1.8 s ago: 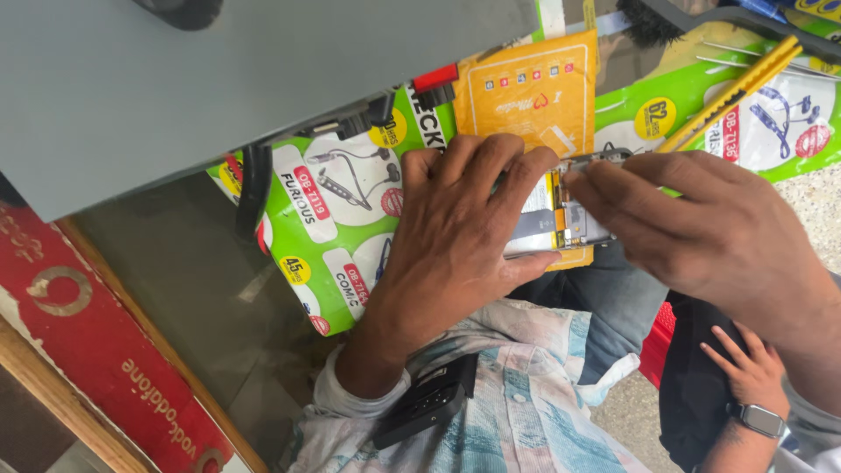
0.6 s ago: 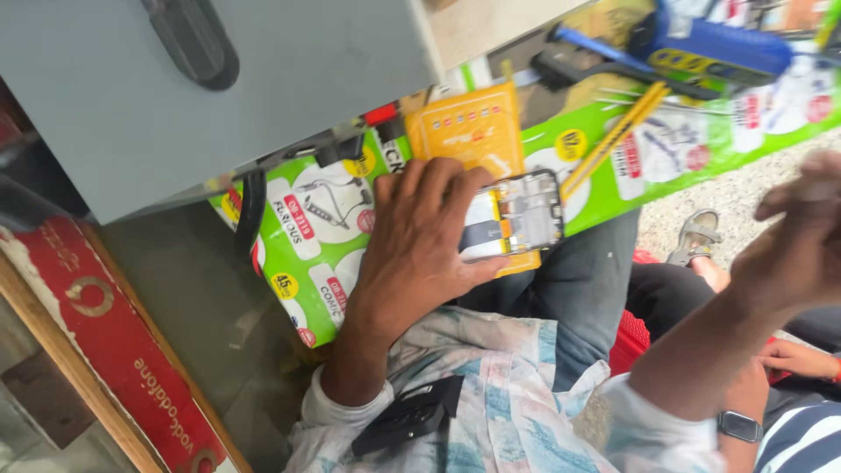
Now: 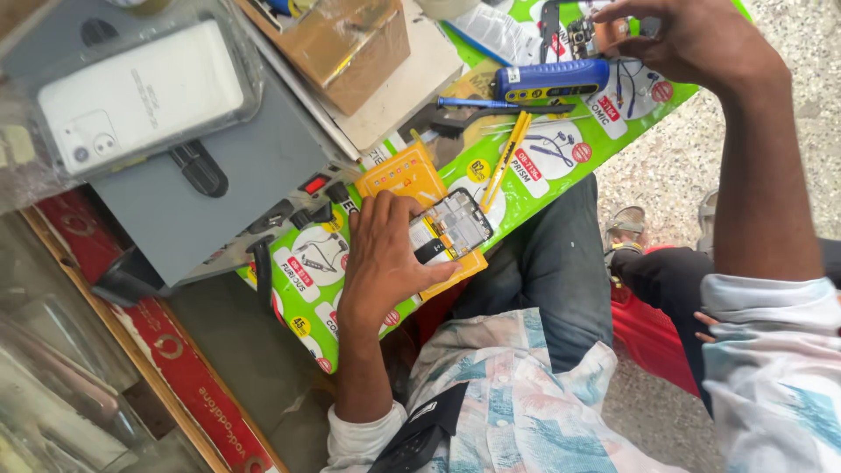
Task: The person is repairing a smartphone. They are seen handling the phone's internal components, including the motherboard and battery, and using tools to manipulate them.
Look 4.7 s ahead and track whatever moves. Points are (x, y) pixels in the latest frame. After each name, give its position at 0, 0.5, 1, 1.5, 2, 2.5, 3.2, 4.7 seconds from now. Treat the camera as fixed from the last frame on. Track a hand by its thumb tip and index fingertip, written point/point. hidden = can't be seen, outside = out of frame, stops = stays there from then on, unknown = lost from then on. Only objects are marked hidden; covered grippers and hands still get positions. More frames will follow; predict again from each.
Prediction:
opened smartphone: (444, 230) (440, 227) (442, 227) (403, 216) (418, 199) (426, 214) stops
phone motherboard with copper shield: (581, 37) (583, 87) (584, 132) (586, 174) (536, 188) (501, 167) (494, 170) (476, 170)
left hand: (451, 268)/(420, 212) (447, 268)/(413, 209) (449, 264)/(414, 212) (436, 222)/(371, 228) (463, 208)/(364, 192) (451, 255)/(394, 191) (458, 245)/(423, 199) (431, 247)/(440, 212)

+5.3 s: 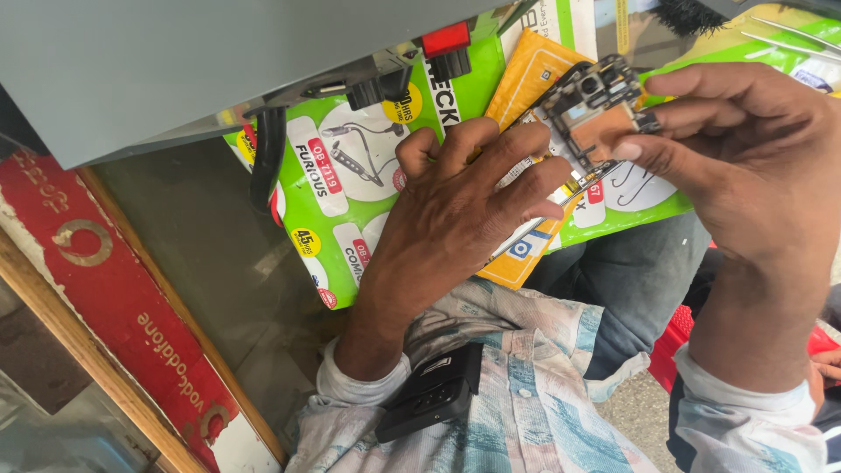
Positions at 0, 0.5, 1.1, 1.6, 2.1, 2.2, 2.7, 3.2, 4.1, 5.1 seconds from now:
opened smartphone: (541, 158) (551, 158) (547, 152) (546, 151) (546, 152) (546, 153) (547, 147) (557, 145) (561, 145) (564, 138)
phone motherboard with copper shield: (595, 114) (590, 125) (584, 126) (581, 125) (580, 123) (579, 123) (578, 119) (588, 124) (592, 122) (593, 119)
left hand: (550, 217)/(563, 169) (559, 218)/(568, 163) (546, 215)/(553, 188) (537, 213)/(550, 192) (543, 211)/(553, 191) (545, 211)/(552, 192) (550, 213)/(553, 184) (550, 205)/(571, 153) (560, 204)/(574, 162) (567, 206)/(555, 137)
right hand: (637, 141)/(663, 92) (635, 150)/(652, 119) (628, 141)/(644, 115) (611, 128)/(641, 104) (597, 136)/(610, 77) (591, 137)/(604, 77) (573, 127)/(618, 86) (667, 152)/(695, 142) (595, 195)/(593, 179) (582, 186)/(584, 164)

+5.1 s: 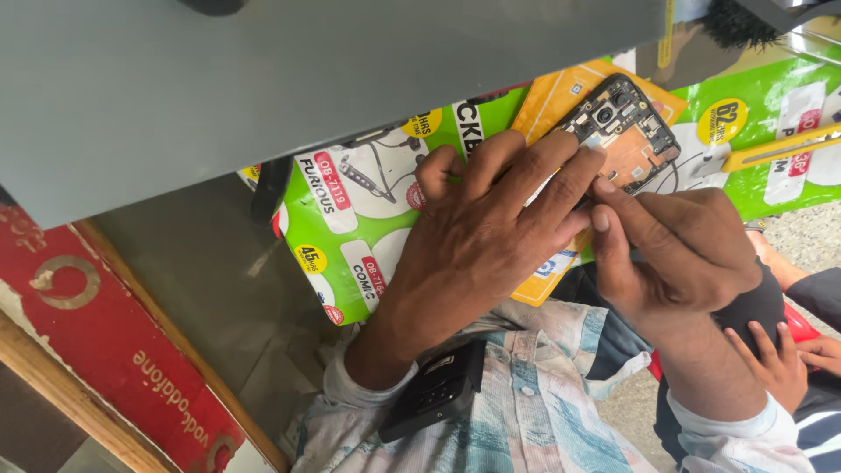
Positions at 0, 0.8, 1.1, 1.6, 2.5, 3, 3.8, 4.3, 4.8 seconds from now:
left hand: (589, 226)/(583, 156) (575, 223)/(584, 151) (560, 214)/(588, 153) (551, 234)/(587, 153) (546, 242)/(594, 166) (546, 234)/(583, 159) (562, 255)/(583, 129) (566, 260)/(589, 123) (565, 258)/(592, 125)
right hand: (604, 203)/(609, 182) (591, 205)/(598, 184) (601, 203)/(604, 185) (608, 202)/(609, 185) (599, 197)/(601, 187) (602, 198)/(599, 180) (593, 181)/(610, 159) (593, 175)/(615, 161) (592, 186)/(605, 166)

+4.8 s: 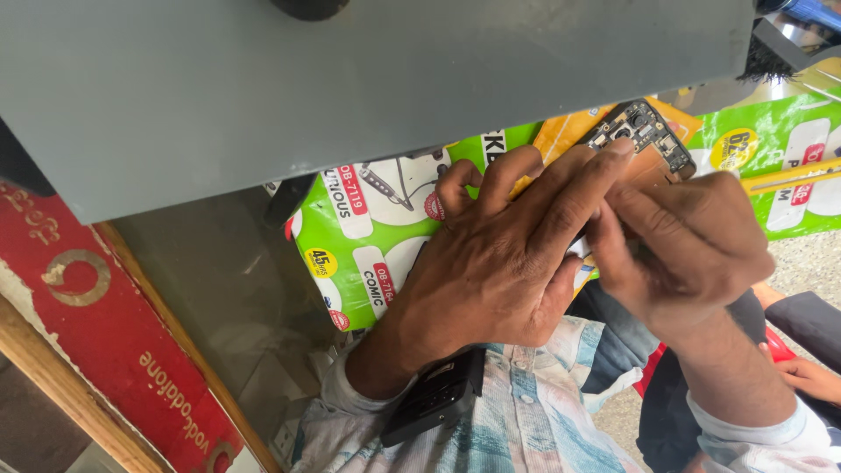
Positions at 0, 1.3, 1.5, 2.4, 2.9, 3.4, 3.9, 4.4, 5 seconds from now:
opened smartphone: (615, 171) (604, 184) (605, 189) (612, 194) (610, 206) (621, 230) (629, 255) (635, 261) (641, 265)
phone motherboard with copper shield: (647, 148) (646, 152) (644, 159) (644, 166) (656, 173) (669, 196) (681, 222) (687, 227) (690, 232)
left hand: (572, 271)/(610, 144) (576, 273)/(642, 156) (577, 279)/(621, 139) (586, 246)/(590, 121) (585, 282)/(566, 158) (597, 320)/(591, 202) (602, 335)/(603, 233) (605, 338)/(601, 236) (615, 339)/(612, 251)
right hand: (599, 202)/(614, 183) (610, 203)/(611, 182) (598, 198)/(604, 192) (684, 241)/(665, 240) (622, 256)/(633, 219) (640, 277)/(643, 258) (651, 300)/(650, 285) (649, 306)/(653, 290) (654, 307)/(653, 294)

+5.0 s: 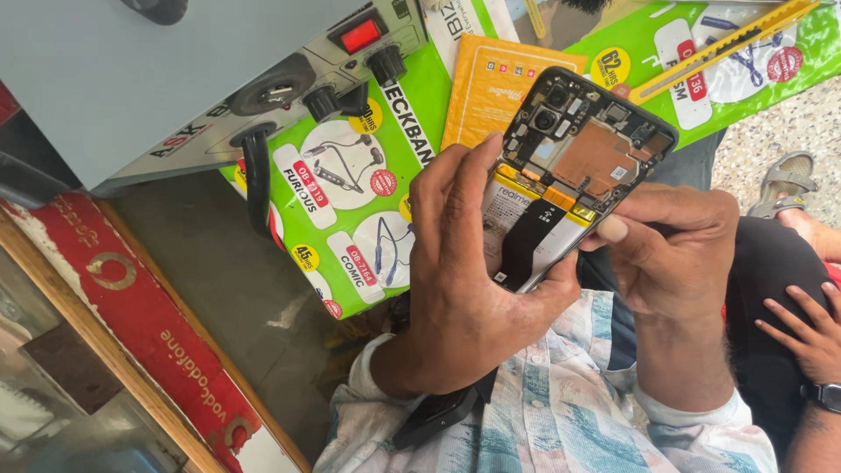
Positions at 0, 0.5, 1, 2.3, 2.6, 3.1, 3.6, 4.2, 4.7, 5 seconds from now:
opened smartphone: (565, 183) (566, 183) (559, 177) (553, 160) (558, 167) (519, 190) (568, 238) (560, 169) (581, 89) (587, 112)
phone motherboard with copper shield: (593, 139) (592, 141) (584, 132) (568, 119) (569, 118) (507, 135) (553, 167) hidden hidden hidden
left hand: (558, 252)/(483, 149) (556, 249)/(487, 145) (558, 252)/(483, 138) (569, 210)/(468, 133) (584, 242)/(498, 113) (515, 146)/(506, 127) (490, 237)/(651, 54) (623, 116)/outside (688, 26)/outside (716, 79)/outside
right hand: (611, 229)/(609, 218) (614, 227)/(611, 216) (613, 218)/(607, 212) (599, 188)/(605, 171) (605, 175)/(618, 150) (521, 245)/(566, 143) (570, 282)/(643, 118) (605, 184)/(627, 108) (658, 88)/(652, 74) (651, 132)/(646, 132)

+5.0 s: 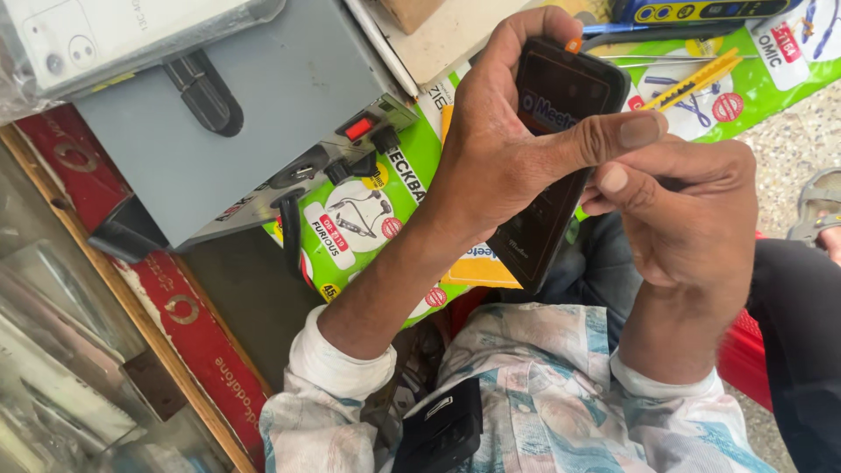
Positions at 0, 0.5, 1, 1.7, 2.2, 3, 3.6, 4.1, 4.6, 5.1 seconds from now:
left hand: (631, 140)/(576, 55) (638, 124)/(577, 57) (645, 126)/(580, 57) (626, 120)/(566, 47) (639, 139)/(566, 62) (639, 137)/(562, 60) (636, 127)/(555, 54) stops
right hand: (614, 176)/(611, 175) (614, 158)/(611, 159) (615, 171)/(610, 161) (607, 177)/(601, 159) (592, 190)/(599, 175) (591, 185)/(595, 172) (594, 179)/(597, 166) stops

